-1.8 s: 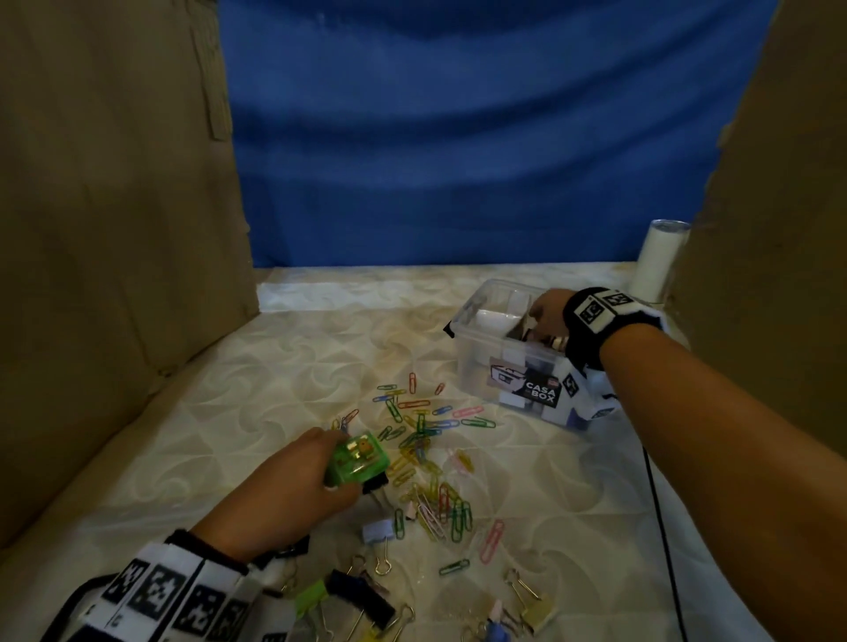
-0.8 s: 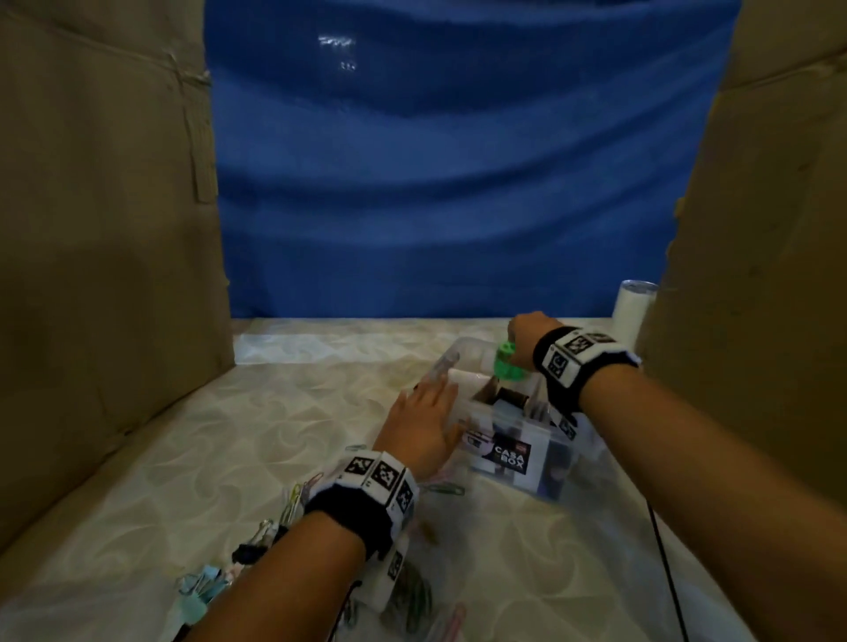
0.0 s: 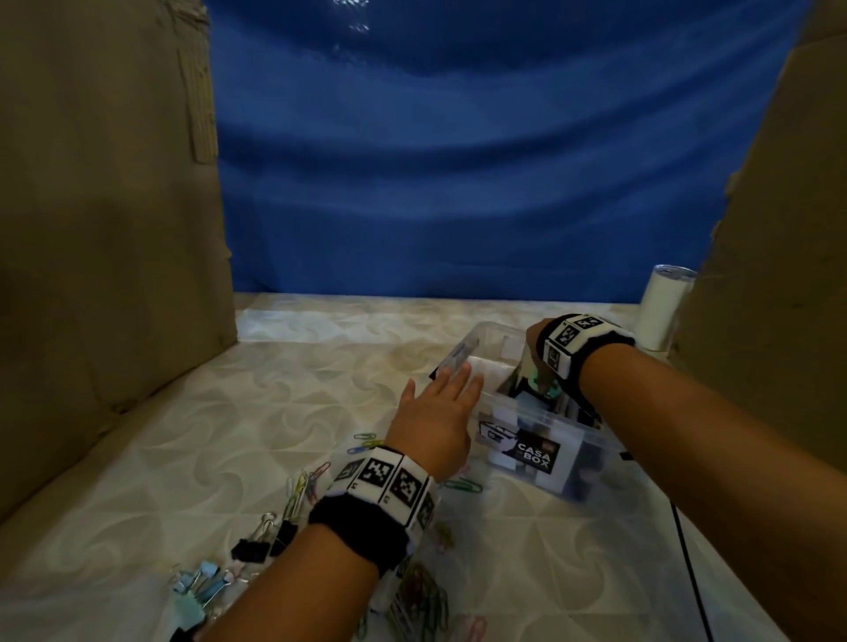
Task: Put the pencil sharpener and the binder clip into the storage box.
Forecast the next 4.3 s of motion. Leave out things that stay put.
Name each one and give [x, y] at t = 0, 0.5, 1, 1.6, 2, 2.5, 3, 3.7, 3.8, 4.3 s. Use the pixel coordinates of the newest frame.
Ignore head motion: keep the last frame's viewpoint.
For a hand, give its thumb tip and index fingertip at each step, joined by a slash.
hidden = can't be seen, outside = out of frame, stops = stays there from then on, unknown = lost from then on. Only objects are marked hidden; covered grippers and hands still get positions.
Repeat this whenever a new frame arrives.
pale blue binder clip: [335, 625] [335, 625] [335, 625] [335, 625] [335, 625] [364, 607] [419, 604] hidden hidden hidden
blue binder clip: outside outside outside outside outside outside outside outside outside [477, 621]
left hand: [465, 427]/[480, 365] [471, 428]/[482, 365] [462, 432]/[481, 368] [359, 471]/[396, 463] outside outside outside outside outside outside
right hand: [548, 382]/[551, 364] [537, 388]/[545, 369] [549, 377]/[543, 369] [498, 474]/[479, 456] [329, 632]/[310, 601] [361, 621]/[358, 620] outside outside outside outside

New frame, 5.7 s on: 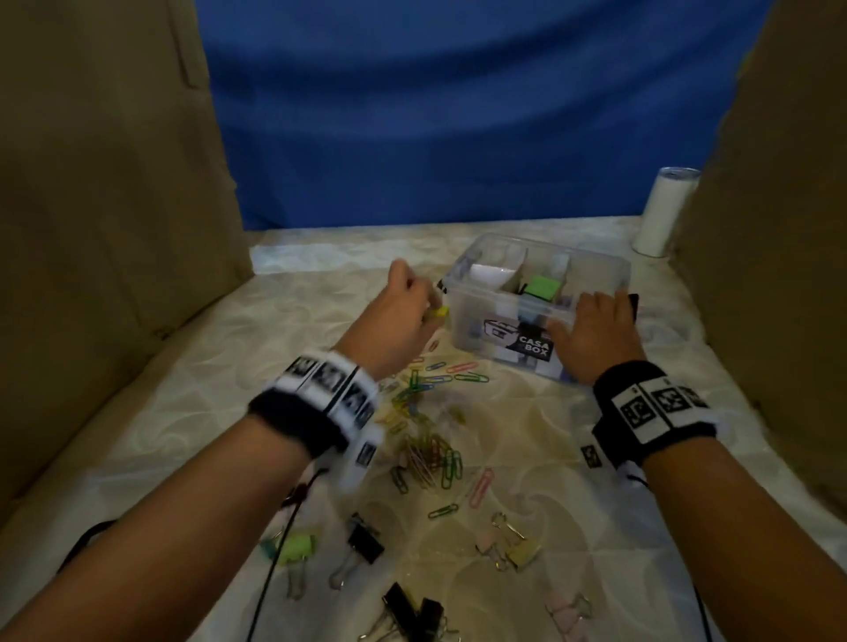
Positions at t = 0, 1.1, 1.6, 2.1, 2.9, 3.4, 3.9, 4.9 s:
large black binder clip: [400, 606] [400, 606] [403, 613] [398, 544] [374, 535] [377, 590] [394, 583] [348, 526]
black binder clip: [429, 619] [429, 619] [429, 619] [429, 619] [394, 529] hidden hidden hidden
pale yellow binder clip: [521, 553] [521, 553] [532, 503] hidden hidden hidden hidden hidden
pink binder clip: [566, 617] [566, 617] [566, 617] [565, 606] [568, 555] hidden hidden hidden
left hand: [444, 315]/[434, 306] [412, 444]/[418, 437] outside/[428, 585] [408, 566]/[427, 562] [411, 561]/[413, 514] [400, 605]/[397, 577] [424, 605]/[408, 567] [382, 532]/[370, 522]
right hand: [549, 315]/[586, 302] [500, 427]/[507, 389] [519, 538]/[514, 488] [561, 640]/[549, 587] [547, 585]/[544, 577] [474, 553]/[493, 524] [476, 548]/[489, 517] [493, 244]/[494, 243]

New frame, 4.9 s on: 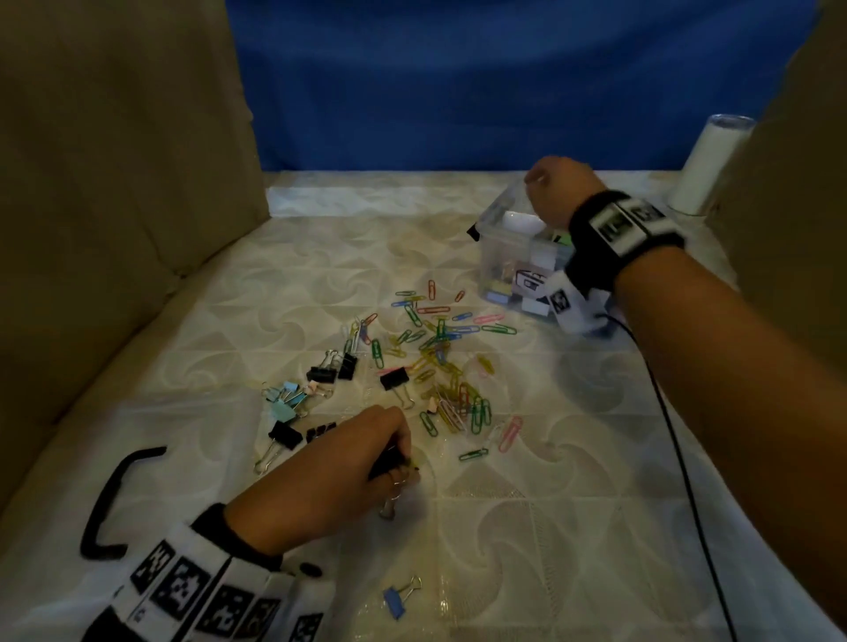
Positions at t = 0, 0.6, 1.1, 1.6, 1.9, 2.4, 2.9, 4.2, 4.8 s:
lime green binder clip: [328, 480] [328, 480] [328, 480] [328, 480] [328, 480] [328, 480] [329, 487] [520, 202] hidden
navy binder clip: [391, 473] [391, 473] [391, 473] [395, 471] [398, 470] [409, 480] [437, 458] hidden hidden
left hand: [419, 468]/[409, 458] [530, 213]/[523, 199] [531, 222]/[534, 201] [453, 547]/[450, 519] [429, 611]/[420, 565] [398, 591]/[399, 579] [318, 506]/[354, 483] [513, 221]/[531, 198] [462, 234]/[480, 251]
right hand: [534, 186]/[533, 187] [604, 250]/[639, 245] [603, 253]/[635, 243] [470, 393]/[458, 356] [407, 478]/[366, 467] [411, 501]/[383, 462] [422, 471]/[418, 469] [590, 269]/[643, 239] [585, 275]/[637, 237]

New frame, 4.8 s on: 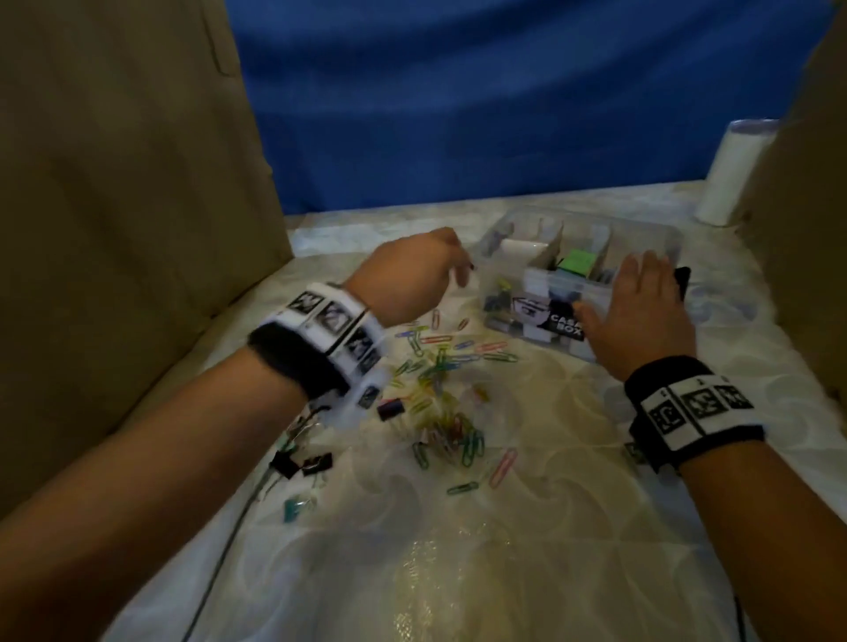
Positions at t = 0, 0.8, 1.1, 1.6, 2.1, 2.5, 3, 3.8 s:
dark binder clip: [390, 409] [390, 409] [390, 409] [390, 409] [384, 409] [461, 390] [509, 415] [539, 427]
black binder clip: [316, 463] [358, 451] [375, 445] hidden hidden hidden hidden hidden
black binder clip: [285, 465] [293, 483] [296, 490] [310, 468] [324, 446] [336, 428] [374, 427] hidden
left hand: [442, 268]/[464, 283] [306, 513]/[310, 501] [291, 499]/[304, 495] [293, 477]/[287, 477] [289, 470]/[298, 466] [327, 410]/[317, 416] [359, 419]/[377, 404] [427, 432]/[431, 426]
right hand: [579, 301]/[635, 259] [326, 464]/[316, 468] [381, 443]/[384, 442] [387, 387]/[419, 405] [377, 411]/[398, 398] [442, 366]/[428, 365] [491, 377]/[492, 387] [516, 385]/[525, 400]

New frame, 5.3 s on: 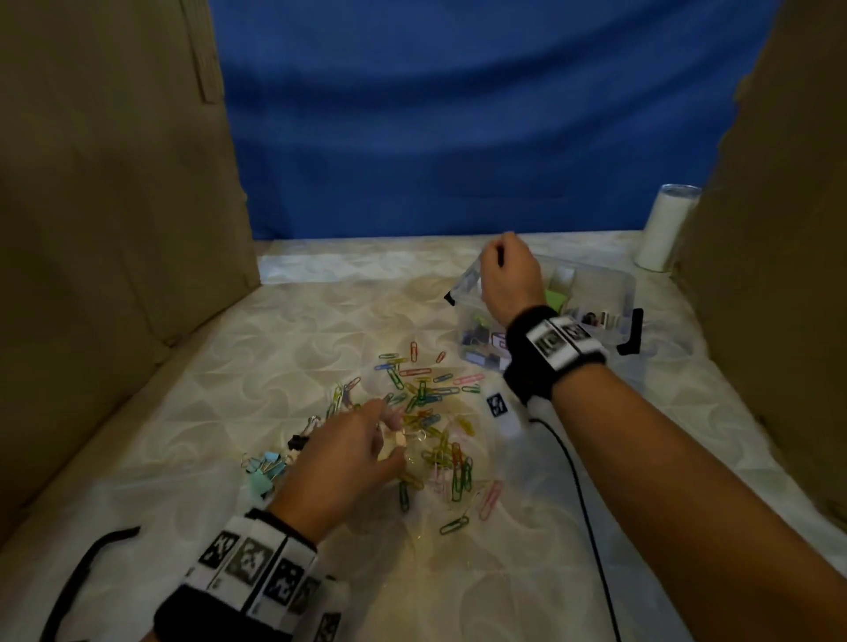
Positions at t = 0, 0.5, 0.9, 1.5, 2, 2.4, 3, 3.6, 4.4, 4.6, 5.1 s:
black binder clip: [327, 435] [327, 435] [327, 435] [327, 435] [327, 435] [350, 425] [358, 433] [368, 443] hidden hidden hidden
black binder clip: [299, 442] [299, 442] [299, 442] [299, 442] [299, 442] [299, 442] [300, 442] [368, 413] hidden hidden hidden
bunch of light teal binder clips: [263, 471] [263, 471] [263, 471] [263, 471] [263, 471] [263, 471] [263, 471] [263, 471] [265, 457] [272, 463] [294, 469]
left hand: [405, 449]/[404, 431] [422, 392]/[418, 375] [494, 280]/[503, 266] [441, 316]/[439, 309] [274, 498]/[260, 459] [282, 487]/[274, 469] [252, 439]/[247, 440] [264, 396]/[269, 424] [268, 471]/[265, 443] [268, 468]/[265, 448] [294, 484]/[304, 457]
right hand: [490, 244]/[486, 258] [571, 297]/[594, 294] [577, 317]/[629, 301] [578, 317]/[627, 301] [340, 443]/[338, 408] [340, 442]/[347, 426] [306, 447]/[295, 436] [365, 386]/[343, 405] [274, 473]/[282, 444] [283, 473]/[295, 452] [328, 476]/[339, 489]

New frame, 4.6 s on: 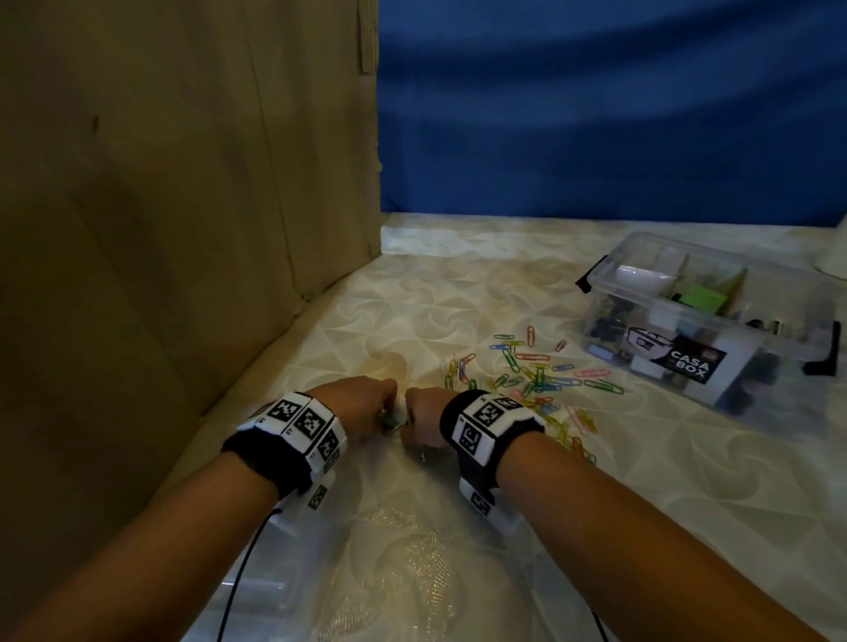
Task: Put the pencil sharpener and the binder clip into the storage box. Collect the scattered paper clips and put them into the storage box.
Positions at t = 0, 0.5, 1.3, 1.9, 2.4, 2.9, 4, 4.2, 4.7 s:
bunch of light teal binder clips: [393, 420] [413, 429] [423, 432] [431, 435] [436, 433] [483, 389] hidden hidden hidden
left hand: [389, 423]/[385, 405] [411, 443]/[420, 420] [432, 386]/[429, 405] [434, 446]/[433, 430] [443, 439]/[432, 425] [506, 389]/[488, 379] [643, 281]/[637, 270] [622, 289]/[654, 260] [456, 415]/[475, 383]
right hand: [400, 430]/[410, 414] [448, 443]/[456, 457] [560, 405]/[560, 415] [649, 238]/[643, 243] [595, 275]/[606, 275] [753, 334]/[795, 321] [735, 350]/[791, 317] [735, 358]/[794, 313] [683, 371]/[714, 325]

